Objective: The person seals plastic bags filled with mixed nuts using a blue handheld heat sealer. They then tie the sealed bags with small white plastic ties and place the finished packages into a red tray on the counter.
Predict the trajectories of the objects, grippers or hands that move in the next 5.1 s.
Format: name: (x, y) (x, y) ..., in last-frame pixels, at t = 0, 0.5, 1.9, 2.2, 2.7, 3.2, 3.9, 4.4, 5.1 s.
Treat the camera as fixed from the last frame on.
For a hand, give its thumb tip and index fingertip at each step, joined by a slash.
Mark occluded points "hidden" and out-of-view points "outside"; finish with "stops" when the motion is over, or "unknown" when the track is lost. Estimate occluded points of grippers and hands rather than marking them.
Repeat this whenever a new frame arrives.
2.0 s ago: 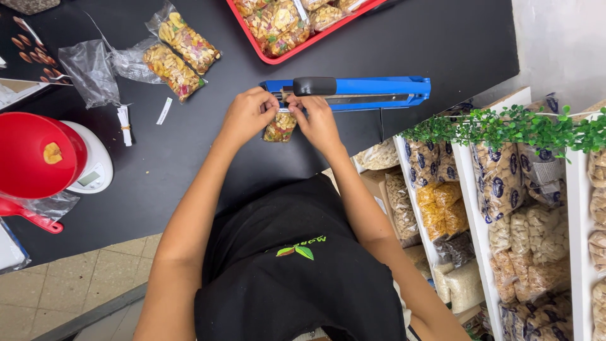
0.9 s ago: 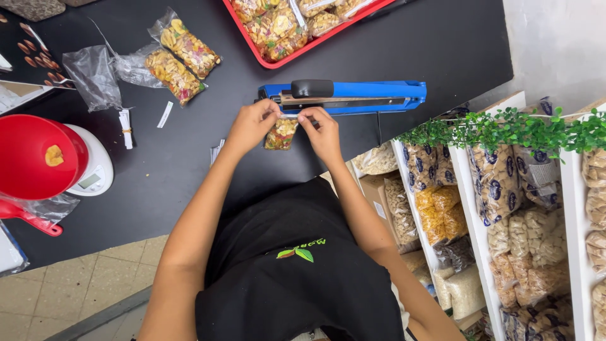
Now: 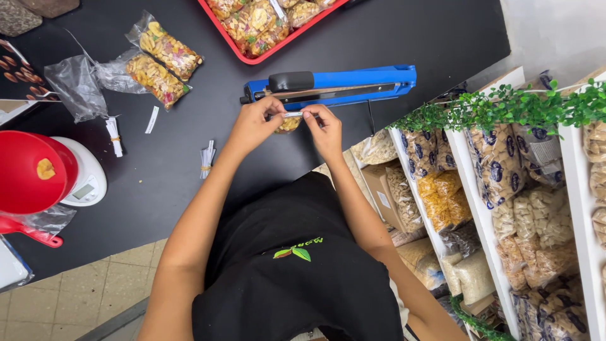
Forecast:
bag of mixed nuts with white label: (289, 122) (292, 120) (286, 120) (288, 120) (289, 120) (291, 119) (308, 125) (316, 120) (315, 119)
left hand: (283, 118)/(283, 113) (291, 111)/(294, 109) (272, 114)/(276, 109) (279, 132)/(277, 104) (293, 134)/(275, 100) (296, 132)/(277, 101) (298, 137)/(288, 108) (277, 86)/(287, 69) (301, 90)/(300, 71)
right hand: (305, 110)/(301, 111) (306, 109)/(301, 108) (306, 106)/(301, 107) (306, 107)/(302, 107) (310, 106)/(305, 103) (318, 109)/(316, 96) (313, 125)/(312, 114) (319, 117)/(317, 112) (320, 116)/(317, 112)

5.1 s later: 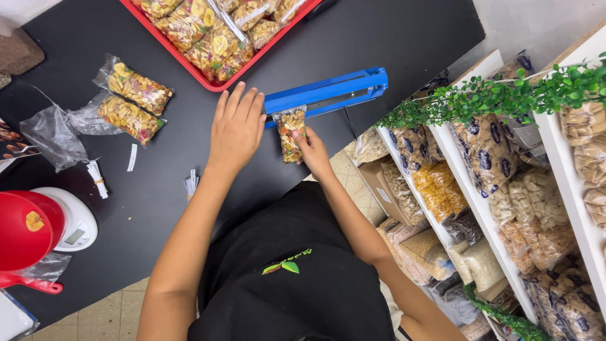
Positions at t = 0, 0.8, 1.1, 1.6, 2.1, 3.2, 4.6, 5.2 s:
bag of mixed nuts with white label: (291, 134) (292, 135) (292, 136) (293, 136) (293, 135) (292, 135) (290, 155) (284, 214)
left hand: (265, 113)/(262, 94) (259, 114)/(255, 96) (256, 104)/(250, 97) (248, 96)/(250, 109) (246, 95)/(252, 98) (245, 95)/(253, 98) (208, 115)/(217, 107) (264, 225)/(266, 227)
right hand: (294, 131)/(292, 127) (294, 132)/(292, 128) (294, 132)/(293, 127) (294, 132)/(293, 129) (293, 132)/(293, 128) (292, 132)/(292, 127) (291, 164)/(292, 144) (281, 240)/(278, 190)

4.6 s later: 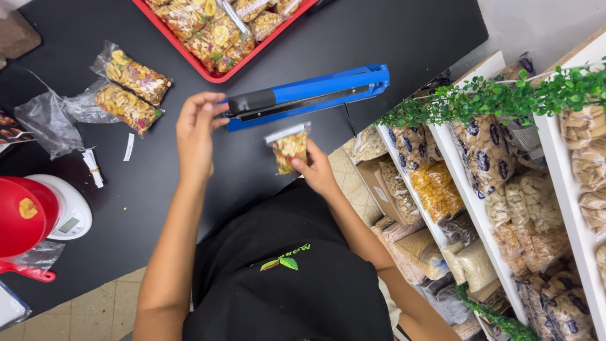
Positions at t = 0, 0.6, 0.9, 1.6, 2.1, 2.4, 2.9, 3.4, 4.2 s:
bag of mixed nuts with white label: (289, 149) (288, 203) (286, 222) (290, 245) (295, 247) (295, 248) (299, 246) (277, 195) (241, 145)
left hand: (207, 105)/(217, 97) (260, 217)/(262, 219) (250, 259)/(258, 254) (247, 294)/(259, 291) (249, 288)/(260, 283) (238, 284)/(253, 287) (235, 279)/(243, 283) (231, 200)/(223, 185) (242, 160)/(234, 137)
right hand: (290, 158)/(292, 138) (277, 233)/(276, 183) (274, 247)/(273, 200) (293, 228)/(292, 217) (297, 228)/(297, 219) (303, 228)/(305, 222) (305, 226)/(307, 219) (263, 223)/(268, 182) (244, 176)/(243, 141)

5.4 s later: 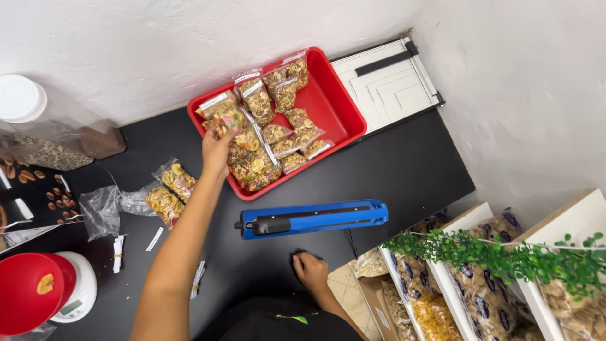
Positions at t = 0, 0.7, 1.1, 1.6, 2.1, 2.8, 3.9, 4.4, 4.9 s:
bag of mixed nuts with white label: (223, 116) (233, 124) (227, 130) stops
clear bag of mixed nuts: (164, 205) (164, 205) (164, 205) (162, 204) (166, 262) (100, 311) (72, 329) (87, 315) (103, 315)
left hand: (235, 127)/(226, 121) (232, 134)/(226, 110) (160, 215)/(144, 203) (176, 214)/(157, 206) (179, 283)/(156, 252) (125, 319)/(95, 292) (90, 331)/(57, 296) (103, 326)/(99, 295) (112, 330)/(105, 297)
right hand: (295, 255)/(297, 259) (295, 254)/(296, 259) (293, 255)/(296, 262) (289, 261)/(295, 269) (214, 279)/(210, 272) (94, 304)/(98, 300) outside/(63, 301) (87, 314)/(80, 295) (108, 305)/(108, 302)

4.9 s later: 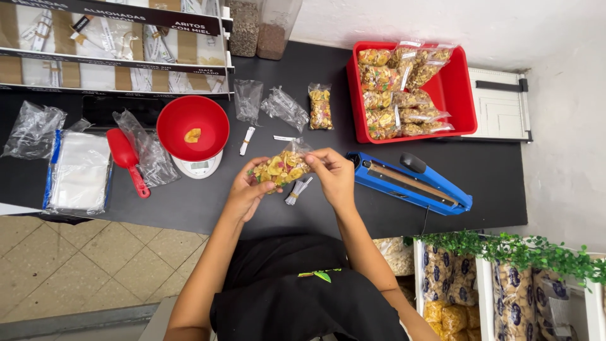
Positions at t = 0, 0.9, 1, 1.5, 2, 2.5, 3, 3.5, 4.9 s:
clear bag of mixed nuts: (281, 168) (289, 188) (290, 189) (294, 195) (276, 181) (268, 193) (268, 197) (266, 195) (287, 167)
empty clear plastic bag: hidden hidden hidden hidden hidden hidden hidden (75, 177) (195, 187)
left hand: (275, 185)/(269, 159) (285, 213)/(272, 179) (287, 216)/(272, 180) (289, 224)/(273, 186) (267, 193)/(261, 173) (107, 170)/(101, 159) (106, 166)/(101, 155) (98, 174)/(74, 168) (187, 206)/(183, 163)
right hand: (308, 156)/(307, 155) (335, 179)/(342, 176) (340, 176)/(342, 174) (331, 188)/(337, 179) (287, 179)/(285, 177) (280, 190)/(279, 189) (280, 195)/(278, 195) (277, 192)/(275, 193) (315, 167)/(316, 161)

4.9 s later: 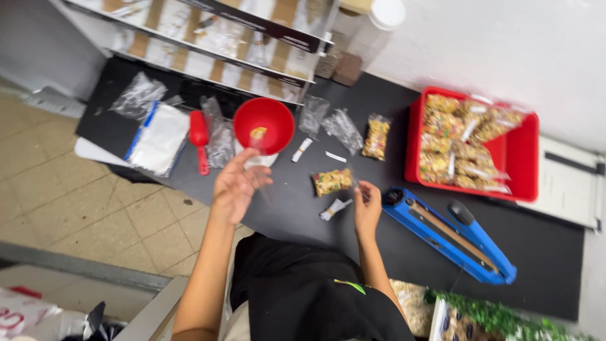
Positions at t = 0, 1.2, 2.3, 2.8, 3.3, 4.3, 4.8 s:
clear bag of mixed nuts: (332, 181) (350, 178) stops
empty clear plastic bag: (254, 172) (337, 209) (330, 209) (338, 208) (347, 217) (354, 215) (346, 208)
left hand: (243, 186)/(249, 149) (340, 223)/(336, 209) (328, 199)/(327, 193) (333, 193)/(337, 195) (343, 213)/(343, 216) (351, 208)/(354, 212) (344, 196)/(347, 197)
right hand: (358, 189)/(361, 184) (336, 205)/(343, 213) (325, 216)/(333, 204) (338, 211)/(344, 208) (350, 205)/(351, 197) (356, 204)/(357, 201) (349, 203)/(347, 199)

